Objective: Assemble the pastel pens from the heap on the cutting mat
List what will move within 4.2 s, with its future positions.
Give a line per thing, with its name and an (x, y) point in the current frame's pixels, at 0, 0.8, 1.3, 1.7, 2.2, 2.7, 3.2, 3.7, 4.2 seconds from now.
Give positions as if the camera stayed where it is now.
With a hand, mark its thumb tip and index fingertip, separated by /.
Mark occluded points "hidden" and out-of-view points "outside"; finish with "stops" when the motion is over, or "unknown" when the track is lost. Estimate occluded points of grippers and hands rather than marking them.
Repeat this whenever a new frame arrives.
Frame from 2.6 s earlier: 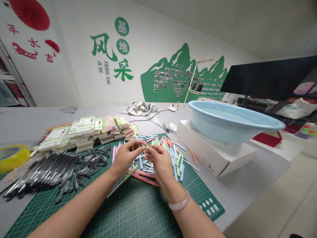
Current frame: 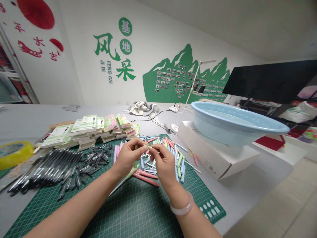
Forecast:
green pen barrel: hidden hidden (136, 148) (140, 142) (145, 145) (149, 147) (141, 158) (142, 160) (147, 156)
green pen section with white refill: (125, 179) (125, 179) (125, 179) (125, 179) (125, 179) (125, 179) (125, 179) (125, 179) (131, 175)
left hand: (148, 147)/(145, 149) (149, 148)/(149, 148) (139, 143)/(141, 135) (136, 138)/(136, 134) (140, 141)/(140, 138) (145, 148)/(145, 148) (139, 165)/(139, 161) (137, 165)/(137, 159) (127, 181)/(125, 180)
right hand: (153, 148)/(149, 150) (152, 148)/(150, 149) (155, 146)/(153, 147) (155, 146)/(154, 148) (155, 147)/(153, 148) (158, 145)/(154, 145) (148, 153)/(146, 153) (145, 154)/(145, 155) (147, 151)/(149, 152)

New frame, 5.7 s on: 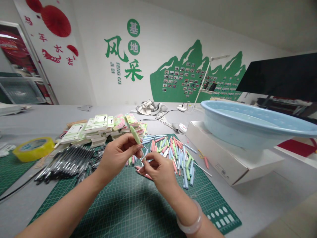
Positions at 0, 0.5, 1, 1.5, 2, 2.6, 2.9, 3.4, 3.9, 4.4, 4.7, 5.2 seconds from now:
green pen barrel: (146, 166) (139, 170) (134, 175) (135, 173) (137, 170) (138, 174) (141, 171) (146, 172) (148, 173) (151, 173) (149, 171) (149, 169)
green pen section with white refill: (136, 137) (139, 145) (133, 150) (133, 150) (138, 159) (137, 154) (143, 152) (145, 153) stops
left hand: (141, 147)/(141, 144) (141, 151)/(141, 151) (137, 156)/(137, 156) (137, 158)/(138, 159) (137, 166)/(140, 166) (140, 161)/(143, 160) (144, 151)/(147, 147) (151, 146)/(148, 152) (148, 148)/(152, 147) (146, 147)/(152, 144) (150, 150)/(148, 145) (148, 146)/(149, 142)
right hand: (143, 162)/(144, 162) (137, 167)/(140, 166) (132, 172)/(136, 171) (135, 171)/(137, 169) (138, 173)/(138, 166) (139, 167)/(138, 163) (143, 164)/(141, 160) (146, 161)/(144, 157) (146, 160)/(147, 157) (147, 158)/(146, 158) (147, 158)/(147, 160) (149, 156)/(146, 158)

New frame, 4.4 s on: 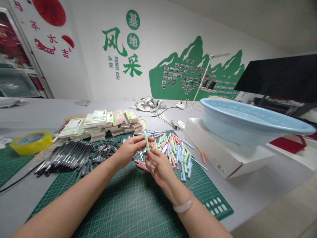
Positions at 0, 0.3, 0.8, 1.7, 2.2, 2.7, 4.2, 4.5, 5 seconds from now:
green pen barrel: (152, 165) (150, 164) (150, 162) (149, 163) (150, 165) (145, 154) (138, 161) (139, 160) (140, 160)
green pen section with white refill: (147, 145) (146, 143) (148, 144) (149, 145) (148, 147) (140, 142) stops
left hand: (148, 141)/(153, 139) (151, 144)/(149, 139) (149, 140)/(150, 137) (149, 141)/(152, 137) (149, 141)/(152, 140) (138, 134)/(140, 132) (140, 134)/(144, 134) stops
right hand: (148, 152)/(147, 152) (148, 152)/(148, 153) (150, 150)/(147, 152) (151, 148)/(147, 152) (151, 149)/(146, 154) (145, 162)/(142, 153) (136, 174)/(132, 158) (138, 169)/(134, 160) (139, 167)/(134, 161)

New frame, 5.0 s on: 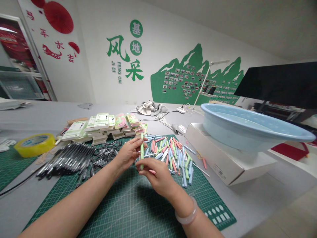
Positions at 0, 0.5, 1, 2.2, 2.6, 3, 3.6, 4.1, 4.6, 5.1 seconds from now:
green pen barrel: (142, 164) (146, 165) (130, 154) (124, 158) stops
green pen section with white refill: (142, 148) (145, 147) (126, 142) (125, 149) hidden hidden hidden hidden hidden hidden
pink pen barrel: hidden hidden (127, 159) (127, 159) (127, 159) (128, 159) (137, 161) (151, 164) (155, 165) (154, 162)
pink pen section with white refill: hidden hidden (126, 150) (126, 150) (126, 150) (131, 149) (139, 147) (147, 145) (148, 148) (148, 144)
left hand: (144, 140)/(147, 140) (145, 141)/(148, 141) (130, 134)/(130, 136) (125, 146)/(125, 145) (127, 146)/(128, 147) (130, 146)/(128, 147) (131, 147)/(129, 147) (147, 141)/(147, 143) (147, 140)/(149, 141) (146, 137)/(150, 138)
right hand: (141, 172)/(137, 165) (147, 160)/(149, 154) (153, 152)/(152, 151) (158, 152)/(158, 151) (158, 152)/(158, 151) (158, 152)/(158, 150) (159, 153)/(159, 151) (153, 153)/(148, 155) (152, 155)/(149, 159) (152, 154)/(150, 158)

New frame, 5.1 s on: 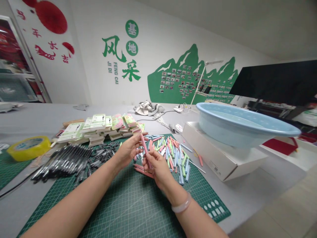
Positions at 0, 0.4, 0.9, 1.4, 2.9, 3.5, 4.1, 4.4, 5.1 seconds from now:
pink pen barrel: (149, 159) (149, 162) (149, 163) (149, 163) (152, 154) (151, 155) (156, 152) (155, 154) (151, 157)
pink pen section with white refill: (144, 143) (145, 147) (145, 149) (145, 149) (125, 184) (126, 187) stops
left hand: (142, 137)/(146, 137) (145, 141)/(147, 141) (145, 142)/(147, 143) (145, 142)/(147, 143) (134, 171)/(129, 171) (149, 156)/(149, 154) (150, 155)/(153, 152) (150, 157)/(154, 154) (151, 158)/(155, 152)
right hand: (148, 153)/(147, 157) (148, 154)/(147, 158) (147, 155)/(148, 159) (146, 156)/(149, 159) (153, 155)/(152, 152) (154, 152)/(154, 150) (163, 146)/(163, 145) (161, 147)/(161, 143) (154, 157)/(151, 155)

